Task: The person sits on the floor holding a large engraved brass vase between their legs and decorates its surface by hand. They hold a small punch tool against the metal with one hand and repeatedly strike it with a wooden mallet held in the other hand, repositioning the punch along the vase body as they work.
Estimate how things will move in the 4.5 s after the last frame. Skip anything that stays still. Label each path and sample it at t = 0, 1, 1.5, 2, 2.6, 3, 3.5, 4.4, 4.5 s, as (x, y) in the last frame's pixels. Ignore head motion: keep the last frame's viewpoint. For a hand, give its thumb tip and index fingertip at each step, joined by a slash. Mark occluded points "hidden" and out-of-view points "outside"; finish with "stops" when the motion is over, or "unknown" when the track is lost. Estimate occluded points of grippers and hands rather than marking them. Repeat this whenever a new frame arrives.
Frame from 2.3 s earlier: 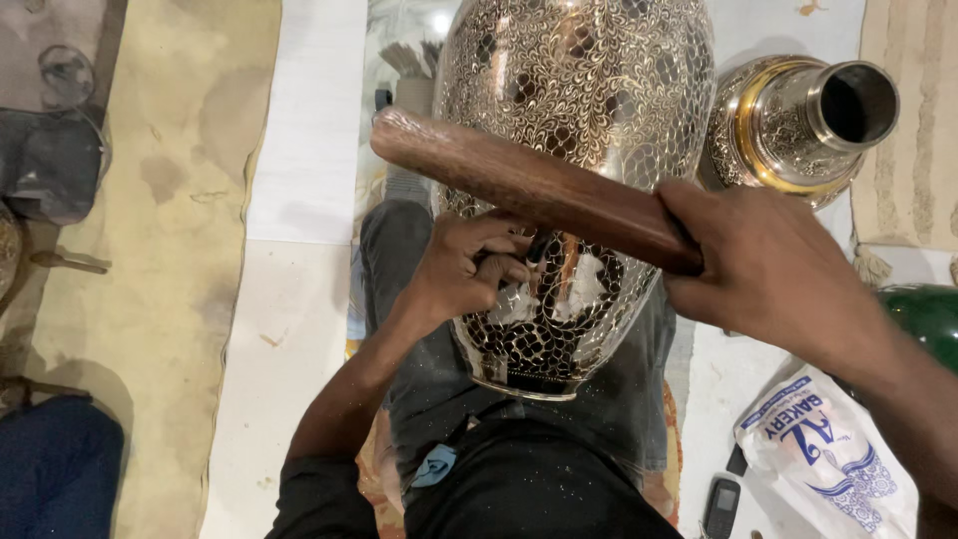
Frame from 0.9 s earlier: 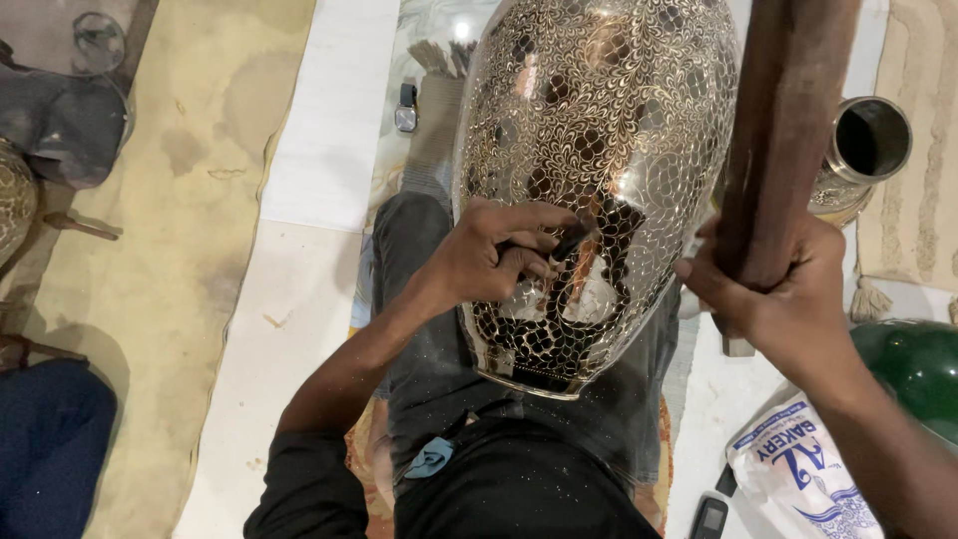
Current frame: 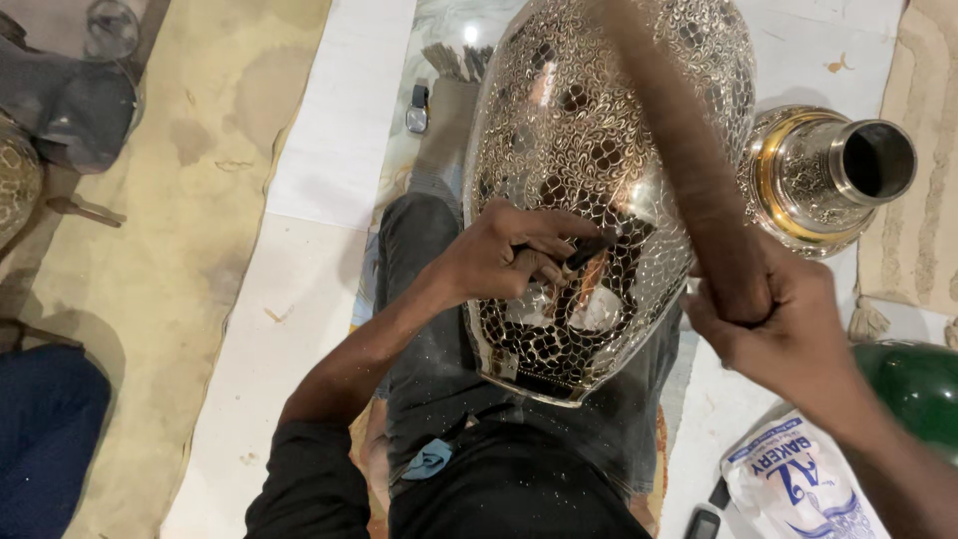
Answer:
dark wooden mallet stick: (692, 157) (754, 177) (820, 188) (770, 206) (677, 248) (807, 220) (805, 225) (693, 272) (796, 252)
small metal punch: (588, 250) (609, 262) (616, 266) (621, 268) (613, 274) (620, 273) (619, 274) stops
left hand: (522, 258)/(592, 236) (538, 268)/(613, 245) (558, 274)/(628, 247) (550, 274)/(630, 250) (558, 281)/(630, 255) (563, 281)/(638, 258) (551, 280)/(629, 263) (542, 295)/(627, 266) (535, 301)/(621, 266)
right hand: (704, 311)/(719, 287) (700, 307)/(726, 295) (705, 324)/(725, 313) (712, 342)/(731, 328) (702, 358)/(725, 343) (712, 347)/(729, 334) (716, 342)/(739, 350) (695, 345)/(719, 335) (701, 336)/(722, 336)

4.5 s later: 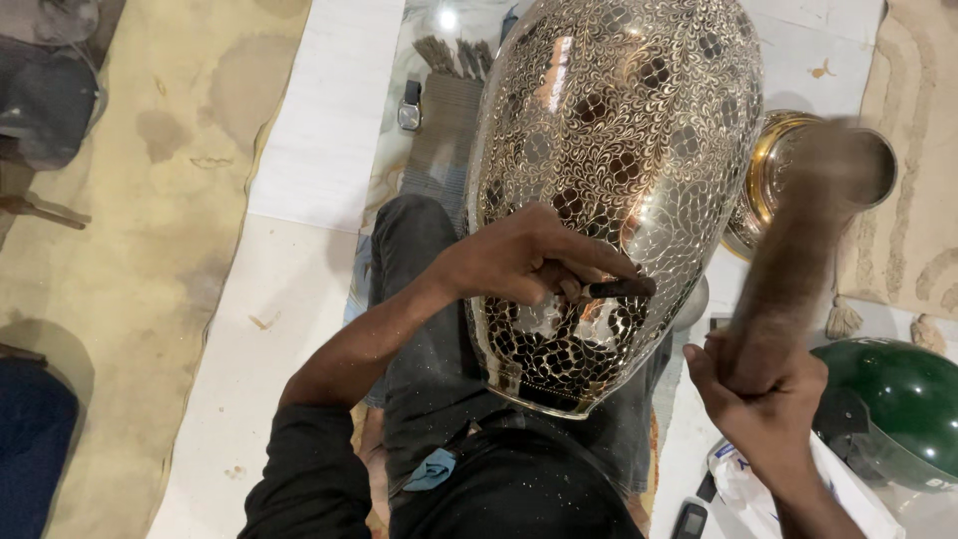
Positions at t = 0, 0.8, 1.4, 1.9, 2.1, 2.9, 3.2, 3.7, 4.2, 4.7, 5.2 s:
dark wooden mallet stick: (793, 262) (690, 276) (651, 183) (583, 217) (639, 177) (625, 198) (667, 148) (669, 125) (668, 125) (650, 125) (593, 182)
small metal punch: (620, 289) (582, 265) (572, 260) (571, 264) (575, 263) (557, 245) stops
left hand: (538, 309)/(624, 274) (529, 261)/(586, 239) (523, 260)/(576, 236) (530, 261)/(577, 246) (512, 269)/(569, 245) (545, 256)/(577, 220) (535, 253)/(576, 220) (524, 254)/(574, 219) (520, 259)/(572, 220) (519, 260)/(575, 221) (520, 257)/(579, 226)
right hand: (701, 343)/(720, 342) (647, 372)/(668, 355) (694, 316)/(727, 286) (690, 327)/(703, 289) (709, 313)/(709, 284) (652, 330)/(666, 291) (681, 291)/(693, 267) (693, 265)/(698, 242) (686, 257)/(694, 231) (709, 264)/(731, 250) (696, 289)/(696, 259)

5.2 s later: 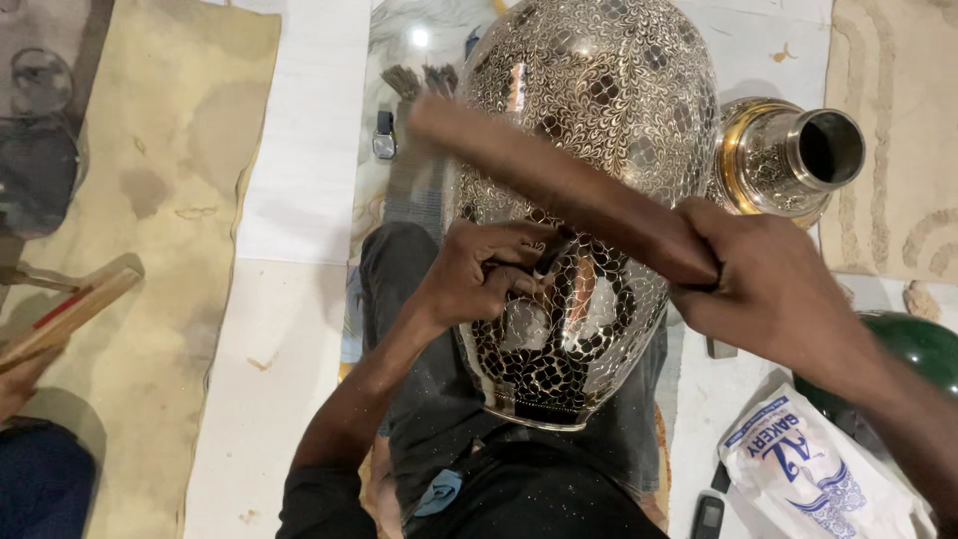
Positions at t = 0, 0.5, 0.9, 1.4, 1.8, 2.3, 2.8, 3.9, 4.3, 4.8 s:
dark wooden mallet stick: (569, 192) (602, 143) (582, 164) (574, 194) (599, 140) (721, 130) (593, 183) (582, 186) (586, 156) (635, 145)
small metal punch: (549, 255) (555, 253) (555, 254) (554, 255) (552, 254) (550, 254) (559, 265) (547, 250) (549, 253) (477, 207)
left hand: (507, 271)/(561, 235) (509, 268)/(560, 234) (505, 276)/(558, 239) (508, 266)/(570, 239) (512, 275)/(565, 235) (510, 274)/(558, 236) (505, 273)/(560, 243) (506, 268)/(558, 240) (509, 264)/(555, 234) (490, 238)/(489, 203)
right hand: (681, 286)/(678, 256) (691, 285)/(696, 262) (692, 275)/(692, 258) (685, 296)/(701, 268) (695, 273)/(702, 256) (684, 265)/(696, 234) (703, 288)/(717, 260) (673, 298)/(673, 272) (676, 275)/(677, 251) (671, 295)/(681, 267)

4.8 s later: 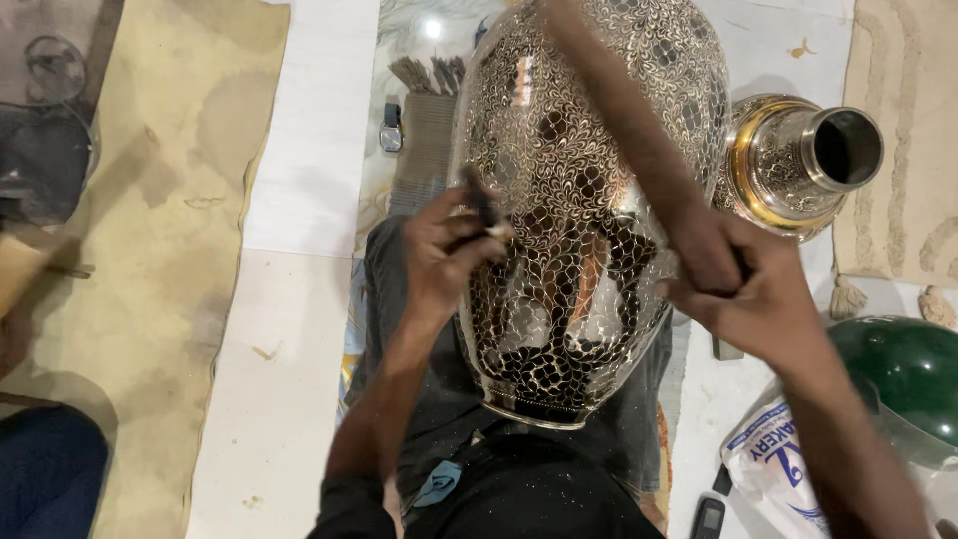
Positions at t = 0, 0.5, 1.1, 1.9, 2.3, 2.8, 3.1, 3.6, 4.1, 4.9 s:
dark wooden mallet stick: (644, 142) (670, 371) (699, 315) (705, 314) (715, 327) (781, 244) (769, 224) (727, 198) (756, 220) (689, 347)
small metal punch: (482, 202) (340, 284) (388, 260) (375, 181) hidden hidden hidden hidden hidden hidden
left hand: (495, 233)/(494, 198) (362, 302)/(344, 283) (400, 268)/(394, 250) (375, 163)/(392, 170) (462, 103)/(469, 78) (479, 119)/(490, 96) (491, 129)/(504, 110) (514, 133)/(529, 117) (470, 102)/(493, 87) (483, 120)/(483, 101)
right hand: (676, 295)/(687, 267) (633, 412)/(639, 403) (628, 355)/(636, 358) (621, 347)/(629, 346) (610, 378)/(641, 347) (667, 319)/(680, 309) (672, 309)/(680, 310) (620, 287)/(645, 297) (671, 301)/(684, 297) (675, 386)/(689, 367)

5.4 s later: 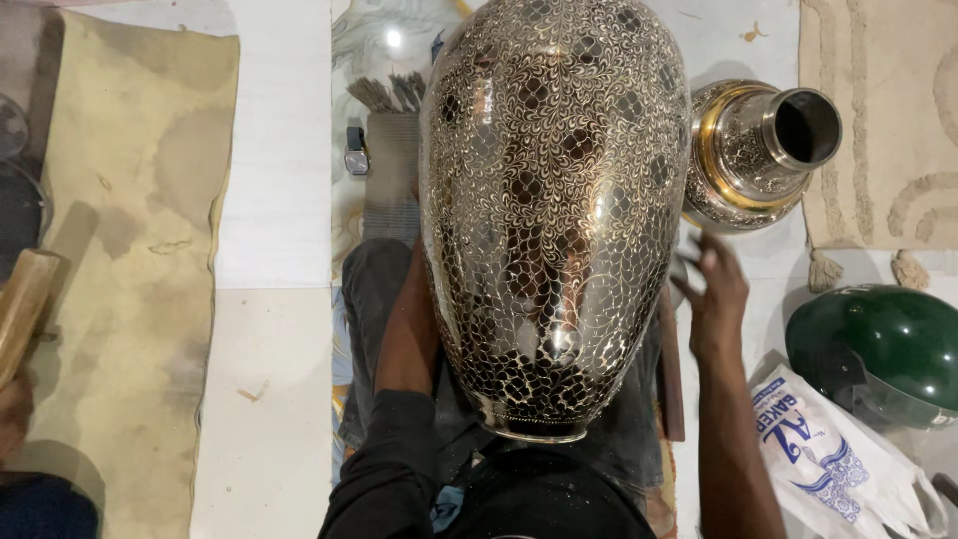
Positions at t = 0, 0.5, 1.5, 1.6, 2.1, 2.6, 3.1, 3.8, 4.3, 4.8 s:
large engraved brass vase: (551, 202) (554, 208) (532, 207) (532, 201) (537, 210) (544, 204) (533, 204) (541, 214) (555, 213) (545, 207)
left hand: (453, 129)/(469, 109) (426, 130)/(460, 107) (476, 132)/(509, 115) (470, 130)/(507, 115) (374, 124)/(407, 104) (464, 146)/(485, 132) (409, 128)/(430, 117) (409, 128)/(429, 116) (430, 133)/(429, 110) (398, 148)/(394, 137)
right hand: (706, 247)/(707, 225) (717, 175)/(696, 141) (674, 181)/(681, 146) (675, 183)/(680, 149) (692, 210)/(654, 194) (699, 198)/(653, 187) (678, 217)/(642, 199) (701, 224)/(646, 201) (696, 213)/(655, 201) (670, 267)/(658, 238)

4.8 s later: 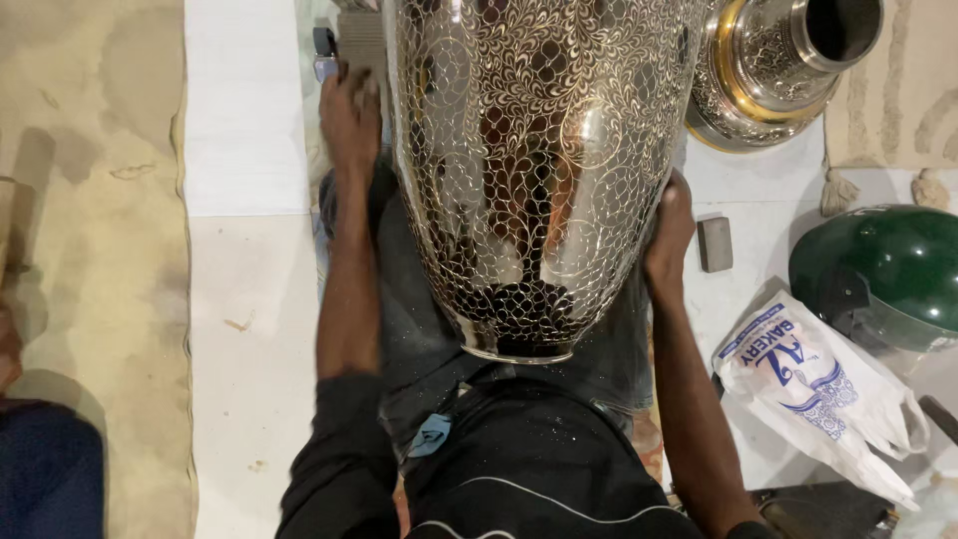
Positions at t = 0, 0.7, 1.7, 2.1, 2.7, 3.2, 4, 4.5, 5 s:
large engraved brass vase: (539, 120) (551, 145) stops
dark wooden mallet stick: hidden (656, 271) (614, 265) (644, 297) (604, 290) (728, 322) (663, 302) (766, 300) (680, 278)
small metal punch: hidden hidden (508, 266) (548, 295) (566, 302) (576, 303) (590, 296) stops
left hand: (377, 60)/(374, 48) (380, 266)/(317, 231) (519, 283)/(491, 226) (507, 310)/(560, 267) (517, 312)/(591, 287) (514, 306)/(584, 288) (525, 311)/(599, 284) (534, 303)/(603, 278) (532, 291)/(603, 271)
right hand: (674, 191)/(662, 161) (634, 316)/(667, 298) (574, 331)/(588, 316) (587, 339)/(600, 351) (606, 350)/(621, 341) (648, 336)/(665, 372) (673, 344)/(679, 345) (683, 319)/(701, 328) (711, 315)/(721, 314)

